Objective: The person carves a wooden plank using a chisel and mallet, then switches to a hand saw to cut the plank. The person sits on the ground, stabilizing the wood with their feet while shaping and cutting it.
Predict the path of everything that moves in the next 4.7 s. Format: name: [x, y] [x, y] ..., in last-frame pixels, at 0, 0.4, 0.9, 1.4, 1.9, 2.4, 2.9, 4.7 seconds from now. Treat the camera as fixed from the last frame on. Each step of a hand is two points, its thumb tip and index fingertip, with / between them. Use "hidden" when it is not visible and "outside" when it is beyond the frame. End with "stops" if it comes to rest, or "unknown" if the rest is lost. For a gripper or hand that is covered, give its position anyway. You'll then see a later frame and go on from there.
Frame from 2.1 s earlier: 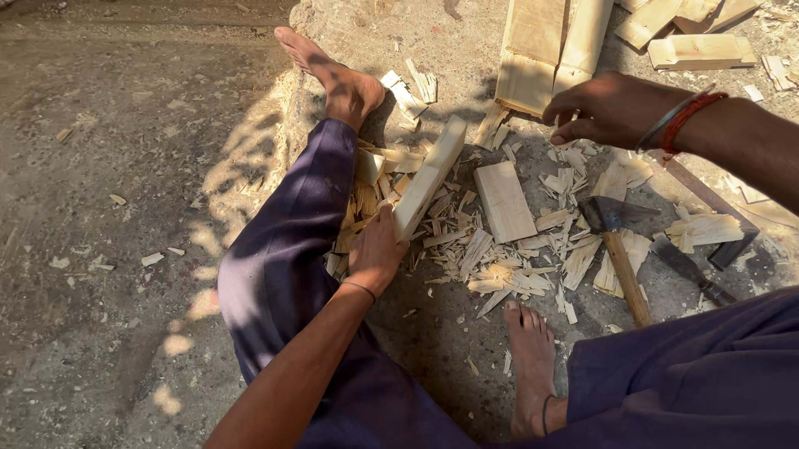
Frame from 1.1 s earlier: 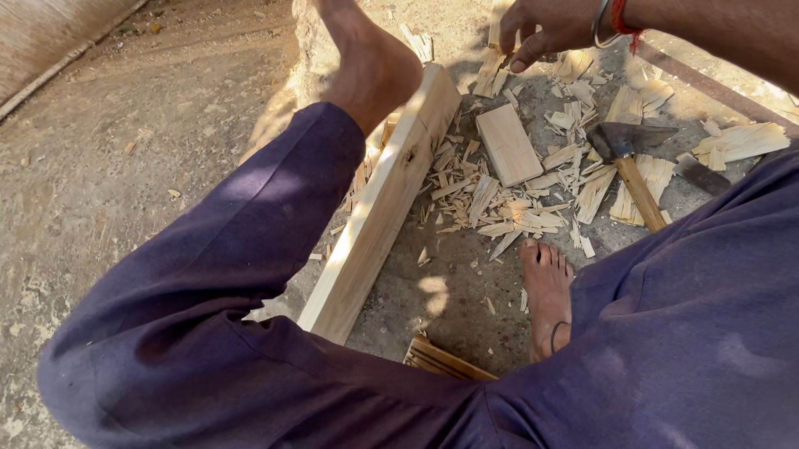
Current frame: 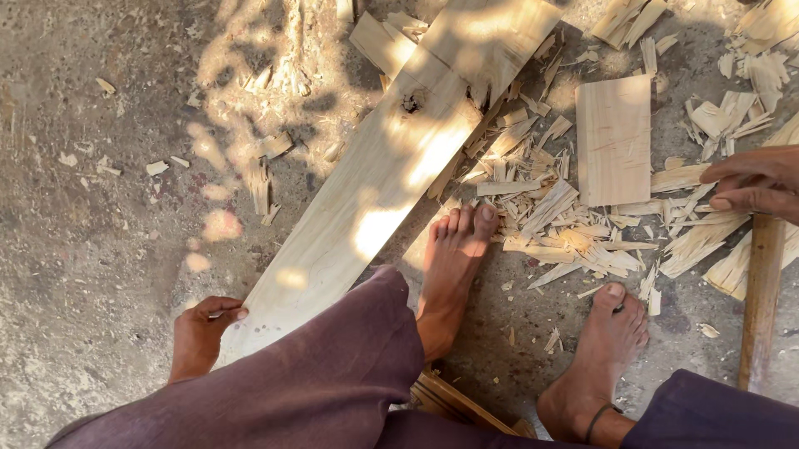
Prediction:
long knotted wooden plank: [362, 193] [359, 204] [369, 185] [373, 155] [374, 115] [373, 112] [410, 107] [441, 79]
wooden-handled adze: [762, 281] [762, 281] [762, 281] [756, 269] outside outside outside outside
left hand: [295, 284]/[294, 273] [234, 312]/[235, 315] [396, 255]/[350, 178] [402, 242]/[371, 178] [466, 270]/[460, 203] [386, 207]/[369, 118] [440, 178]/[501, 92] unknown
right hand: [708, 202]/[703, 178] [666, 218]/[666, 198] [686, 241]/[687, 228] [727, 316]/[757, 319] outside [595, 326]/[613, 294] [584, 324]/[608, 291] outside

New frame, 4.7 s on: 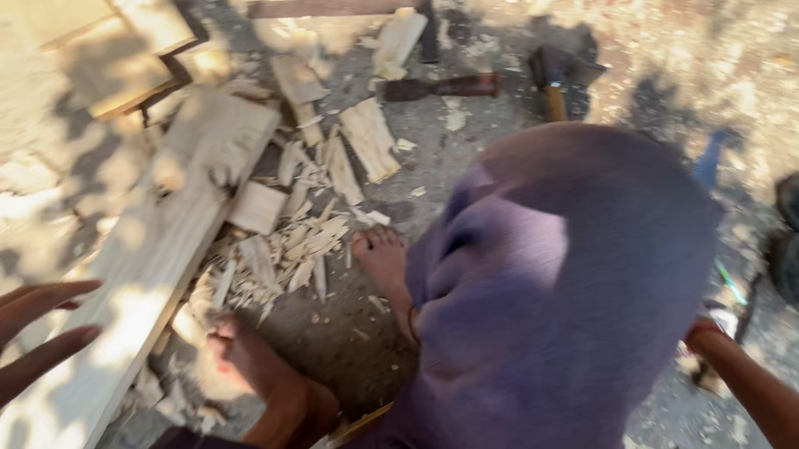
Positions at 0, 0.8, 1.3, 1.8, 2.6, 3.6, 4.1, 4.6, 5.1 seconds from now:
long knotted wooden plank: [119, 281] [119, 281] [119, 281] [141, 315] [137, 309] [149, 303] [133, 306] [120, 311] [135, 307]
hand saw with white handle: [709, 168] [614, 143] [513, 115] [339, 40] [334, 87] [305, 119] [293, 150] [279, 143] [277, 147]
right hand: [655, 313]/[650, 294] [571, 160]/[569, 160] [536, 70]/[521, 87] [426, 144]/[428, 166] [405, 171]/[404, 178] [388, 187]/[397, 202] [378, 191]/[382, 195] [369, 171]/[367, 168] [363, 190]/[362, 181]

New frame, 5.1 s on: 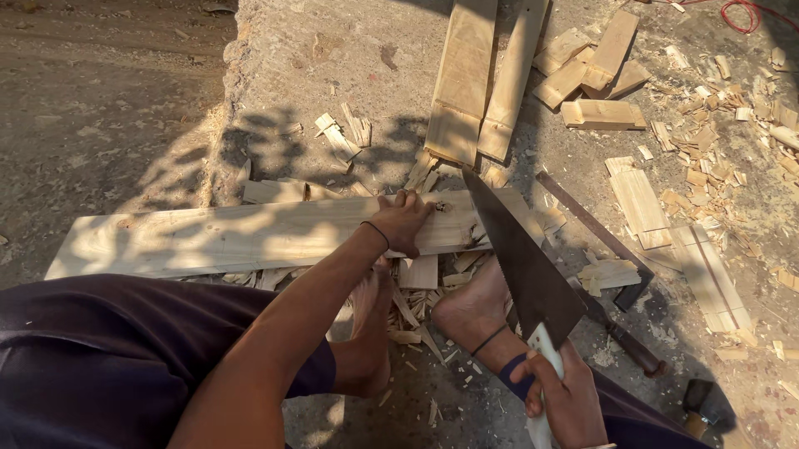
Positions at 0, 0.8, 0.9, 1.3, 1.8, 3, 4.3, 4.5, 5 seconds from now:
long knotted wooden plank: [287, 234] [242, 262] [242, 262] [274, 249] [289, 240] [308, 251] [324, 214] [329, 212] [323, 210]
hand saw with white handle: [531, 281] [555, 296] [552, 290] [549, 273] [620, 247] [565, 233] [556, 228] stops
wide wooden beam with notched end: [464, 72] [418, 74] [413, 74] [395, 75] stops
right hand: [531, 349]/[528, 340] [557, 396]/[553, 395] [556, 394]/[550, 390] [560, 381]/[546, 379] [628, 309]/[611, 308] [551, 300]/[553, 304] [522, 229]/[542, 215] [522, 231]/[543, 216] [523, 227]/[537, 228]

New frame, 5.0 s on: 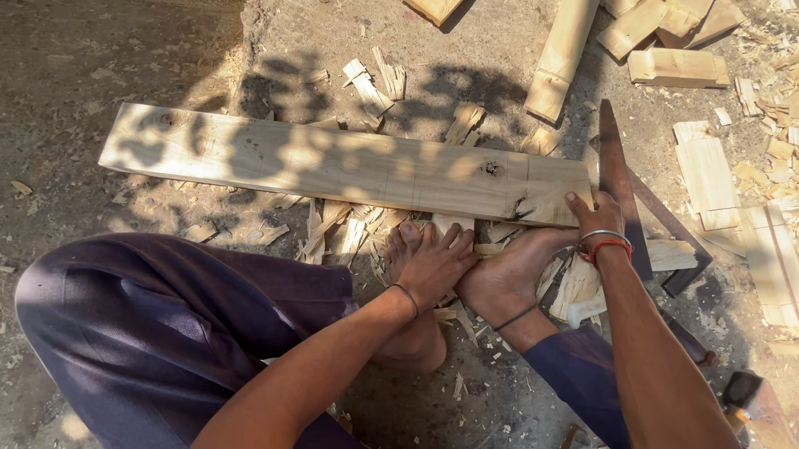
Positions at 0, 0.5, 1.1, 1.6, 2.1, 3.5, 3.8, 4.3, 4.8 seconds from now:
long knotted wooden plank: [350, 166] [353, 159] [339, 164] [338, 182] [338, 175] [323, 166] [325, 165] [334, 168] [340, 168]
hand saw with white handle: [622, 206] [622, 206] [622, 206] [622, 206] [638, 232] outside [732, 266] [667, 300] [667, 303]
small flat rectangular wood block: [453, 228] [441, 214] [465, 230] stops
left hand: [463, 268]/[469, 254] [459, 246]/[462, 228] [457, 199]/[474, 165] [452, 205]/[470, 173] [453, 189]/[471, 161] [468, 193]/[477, 167] [471, 184]/[477, 162] [459, 183]/[470, 155] [455, 181]/[466, 151]
right hand: [569, 194]/[583, 196] [597, 175]/[607, 178] [577, 186]/[582, 196] [581, 180]/[584, 195] [583, 280]/[608, 298] [767, 286]/[775, 284] [680, 317]/[682, 325] [597, 349]/[598, 308] [568, 348]/[580, 300]

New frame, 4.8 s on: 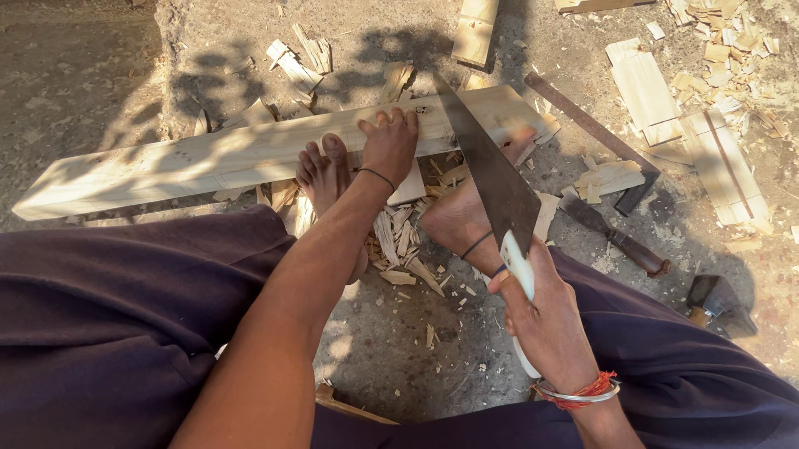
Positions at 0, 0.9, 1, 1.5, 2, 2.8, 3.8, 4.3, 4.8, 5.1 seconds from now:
long knotted wooden plank: [285, 152] [282, 153] [281, 154] [292, 154] [277, 164] stops
hand saw with white handle: [499, 187] [491, 165] [492, 168] [489, 176] [492, 190] [490, 173] [488, 175] [491, 173] [471, 148] [489, 173]
left hand: [402, 144]/[406, 112] [402, 148]/[407, 107] [401, 151]/[407, 108] [417, 154]/[406, 118] [428, 89]/[419, 106] [431, 93]/[423, 110] stops
right hand: [504, 274]/[512, 228] [499, 247]/[502, 222] [497, 249]/[501, 233] [497, 258]/[502, 231] [499, 267]/[506, 241] [506, 247]/[504, 236] [505, 241]/[494, 253] [510, 245]/[496, 257] [486, 208]/[475, 215] [505, 239]/[496, 252]

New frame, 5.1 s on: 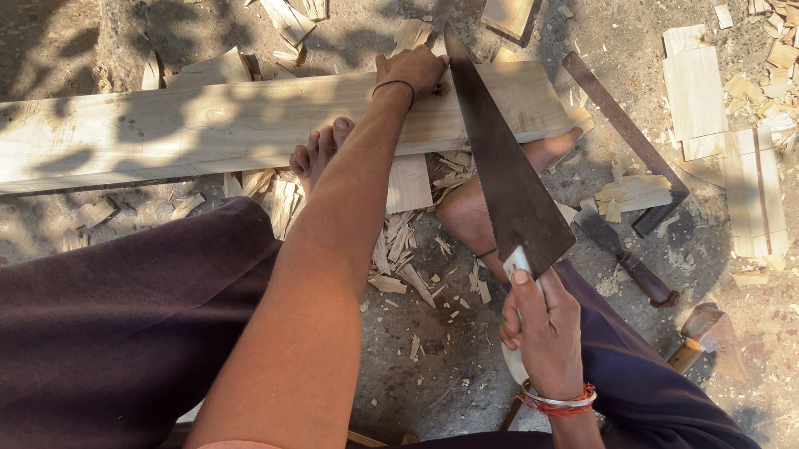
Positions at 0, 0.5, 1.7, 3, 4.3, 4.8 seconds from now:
hand saw with white handle: [512, 185] [507, 168] [494, 144] [500, 183] [513, 218] [517, 242]
right hand: [519, 267]/[504, 276] [521, 246]/[511, 267] [503, 228]/[490, 233] [506, 267]/[493, 266] [520, 304]/[506, 297] [520, 325]/[509, 309]

